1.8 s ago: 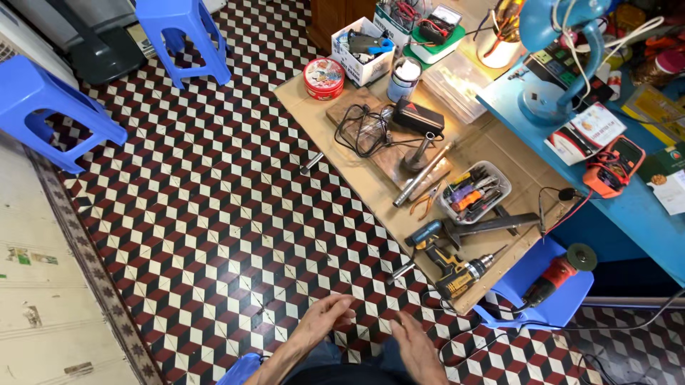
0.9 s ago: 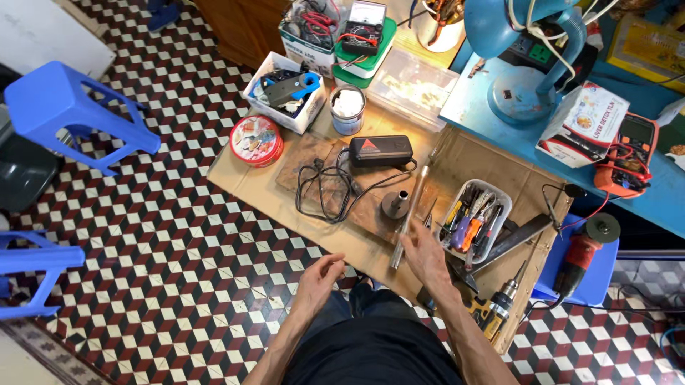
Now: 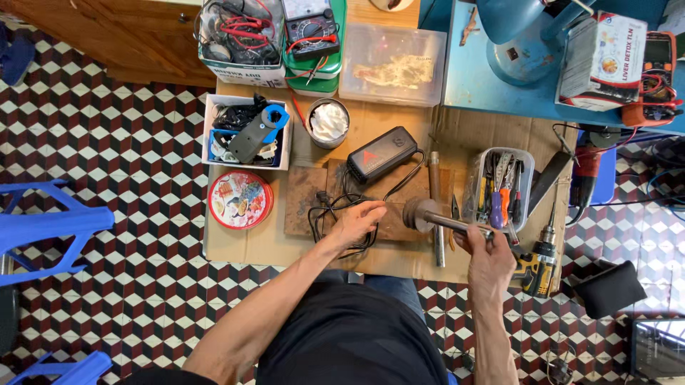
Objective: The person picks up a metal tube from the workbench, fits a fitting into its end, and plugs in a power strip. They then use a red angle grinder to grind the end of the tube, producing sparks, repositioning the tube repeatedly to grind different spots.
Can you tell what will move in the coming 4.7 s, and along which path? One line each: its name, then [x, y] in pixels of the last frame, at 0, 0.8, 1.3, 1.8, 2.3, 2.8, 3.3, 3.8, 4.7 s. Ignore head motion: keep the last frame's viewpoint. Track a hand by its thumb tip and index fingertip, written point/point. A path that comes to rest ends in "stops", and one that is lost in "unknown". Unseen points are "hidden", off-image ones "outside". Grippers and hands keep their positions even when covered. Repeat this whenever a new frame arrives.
long tarnished metal tube: [437, 206] [437, 206] [437, 206] [437, 206] [437, 206] [437, 206] [437, 206] [471, 232] [403, 222]
short shiny metal tube: [454, 225] [429, 212] stops
blue desk lamp: [521, 28] [521, 28] outside [582, 10] [559, 19] [539, 53] stops
left hand: [384, 207]/[387, 202] [416, 129]/[413, 109] outside outside outside [356, 201]/[354, 208] [331, 256]/[343, 216] [396, 244]/[393, 226] [366, 158]/[377, 153]
right hand: [474, 227]/[471, 223] [429, 207]/[450, 190] [500, 79]/[526, 44] [518, 89]/[516, 69] [515, 81]/[527, 48] [488, 225]/[481, 224] [429, 274]/[455, 264] [469, 294]/[456, 289] [438, 268]/[416, 283]

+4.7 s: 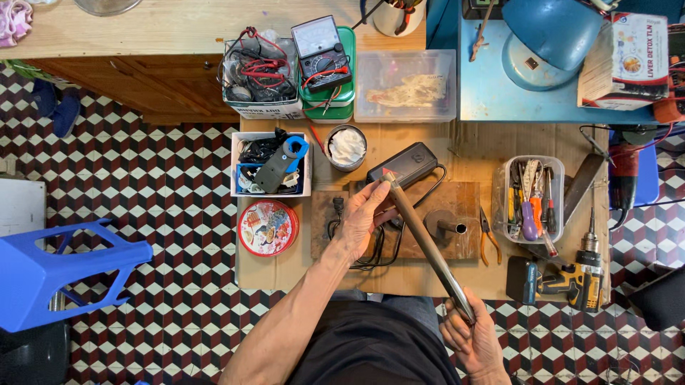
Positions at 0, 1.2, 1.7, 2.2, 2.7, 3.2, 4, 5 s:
long tarnished metal tube: [428, 246] [435, 251] [435, 253] [432, 263] [384, 240] [408, 228] [435, 228] [433, 229]
round rusty metal fitting with center hole: [440, 227] [440, 227] [440, 227] [440, 227] [440, 227] [437, 233] [421, 231] [432, 232]
left hand: [384, 185]/[395, 178] [407, 219]/[395, 201] [409, 220]/[400, 200] [398, 216]/[398, 211] [380, 181]/[392, 185] [426, 235]/[410, 225] [459, 245]/[444, 197] [446, 250]/[440, 200]
right hand: [471, 291]/[449, 308] [478, 290]/[463, 296] [477, 294]/[460, 301] [476, 302]/[463, 311] [463, 263]/[476, 249] [452, 241]/[457, 227] [449, 234]/[436, 231] [452, 235]/[456, 215]

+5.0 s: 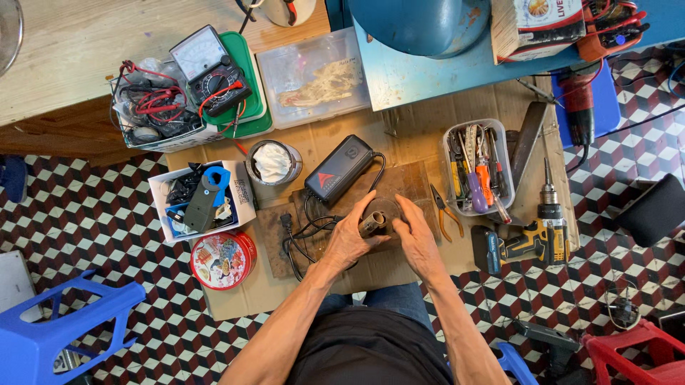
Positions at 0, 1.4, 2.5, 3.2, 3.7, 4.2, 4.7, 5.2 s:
long tarnished metal tube: [367, 227] [346, 222] [369, 218] [306, 244] [312, 248] [310, 247] [304, 238] [312, 221]
short shiny metal tube: hidden [389, 226] [386, 215] [312, 199] [318, 201] [314, 201] [317, 193] [332, 181]
round rusty metal fitting with center hole: [385, 216] [385, 220] [391, 230] [403, 227] [407, 222] [412, 219] [391, 210] [399, 206]
left hand: [389, 241]/[374, 190] [353, 229]/[365, 197] [391, 217]/[384, 204] [294, 197]/[293, 200] [295, 198]/[295, 203] [292, 198]/[298, 197] [299, 191]/[308, 179] [311, 174]/[320, 159]
right hand: [395, 222]/[398, 198] [376, 239]/[399, 205] [385, 238]/[402, 214] [396, 245]/[418, 210] [400, 242]/[420, 220] [407, 240]/[424, 224] [406, 197]/[388, 212] [415, 192]/[399, 210]

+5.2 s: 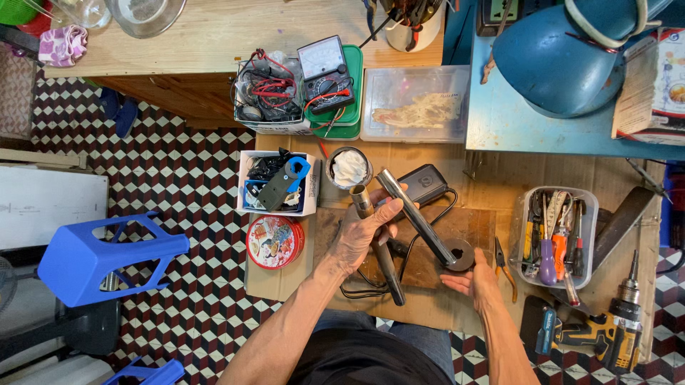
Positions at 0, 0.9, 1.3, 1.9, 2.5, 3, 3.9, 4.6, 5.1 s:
long tarnished metal tube: [380, 247] [434, 233] [441, 231] [432, 207] [388, 252] [415, 260] [491, 286] [512, 272] [526, 272]
short shiny metal tube: [415, 216] [482, 193] [488, 183] [508, 214] [608, 253] [652, 269] stops
left hand: [395, 203]/[405, 190] [458, 183]/[467, 180] [469, 184]/[477, 179] [463, 207]/[461, 195] [406, 204]/[407, 199] [420, 207]/[430, 206] [455, 253]/[465, 241] [517, 278]/[499, 244] [550, 282]/[544, 269]
right hand: [479, 248]/[455, 259] [491, 247]/[505, 228] [495, 238]/[511, 222] [506, 259]/[502, 248] [592, 280]/[612, 276] [431, 311]/[448, 283] [507, 327]/[516, 307] [512, 294]/[505, 274] [512, 284]/[500, 267]

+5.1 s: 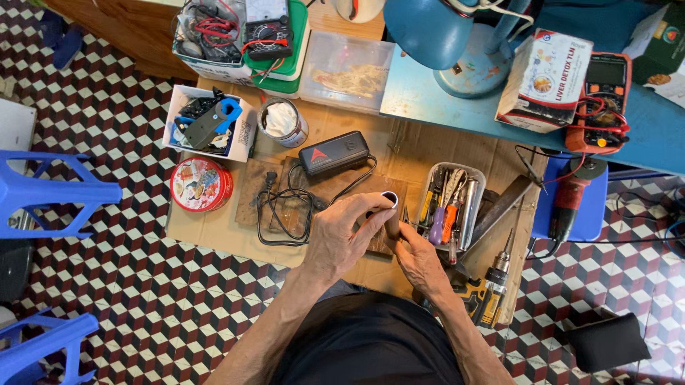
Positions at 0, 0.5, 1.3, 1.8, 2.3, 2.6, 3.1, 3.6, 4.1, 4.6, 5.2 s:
long tarnished metal tube: [392, 221] [401, 231] [436, 222] [417, 221] [351, 201] [352, 212] [337, 231] [324, 226] [360, 221] [383, 179] [359, 172]
short shiny metal tube: [468, 213] [468, 213] [468, 213] [468, 213] [468, 213] [468, 213] [468, 213] [473, 216] [474, 206] [419, 194] [394, 208]
left hand: [388, 215]/[384, 202] [397, 222]/[389, 212] [366, 216]/[367, 206] [348, 201]/[348, 192] [322, 193]/[338, 197] [329, 202]/[345, 206] [308, 215]/[322, 217] [324, 215]/[331, 209] [381, 207]/[383, 210] [406, 184]/[404, 172] [382, 167]/[385, 167]
right hand: [392, 240]/[387, 227] [401, 248]/[396, 232] [456, 237]/[464, 219] [436, 238]/[439, 223] [401, 233]/[404, 227] [379, 230]/[385, 212] [383, 248]/[387, 240] [462, 240]/[472, 237] [470, 226]/[477, 236] [413, 223]/[425, 209] [394, 224]/[398, 223]

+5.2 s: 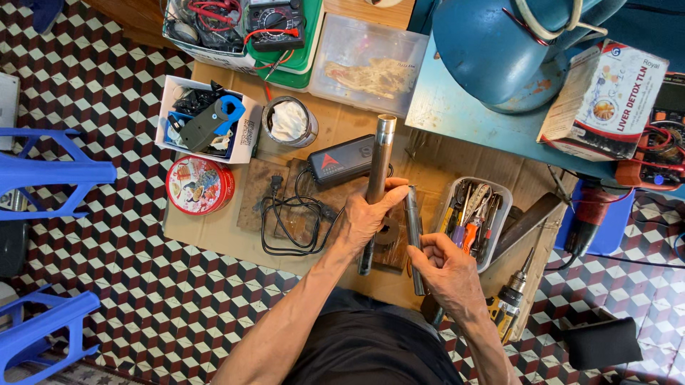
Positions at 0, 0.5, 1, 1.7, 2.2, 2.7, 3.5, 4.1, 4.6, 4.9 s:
long tarnished metal tube: [376, 192] [369, 207] [362, 216] [383, 217] [392, 227] [391, 229] [398, 223] [421, 259] [386, 273] [399, 261]
short shiny metal tube: [414, 240] [474, 229] [483, 230] stops
left hand: [402, 191]/[404, 187] [360, 180]/[374, 176] [333, 193]/[349, 183] [340, 222]/[354, 208] [345, 224]/[361, 225] [348, 223]/[360, 225] [345, 219]/[353, 202] [368, 230]/[363, 217] [386, 237]/[386, 220] [391, 234]/[385, 219]
right hand: [411, 252]/[414, 249] [466, 242]/[474, 245] [433, 259]/[414, 250] [460, 223]/[458, 215] [439, 244]/[440, 219] [429, 255]/[439, 237] [486, 241]/[485, 232] [429, 270]/[446, 252] [384, 293]/[387, 273] [397, 271]/[406, 250]

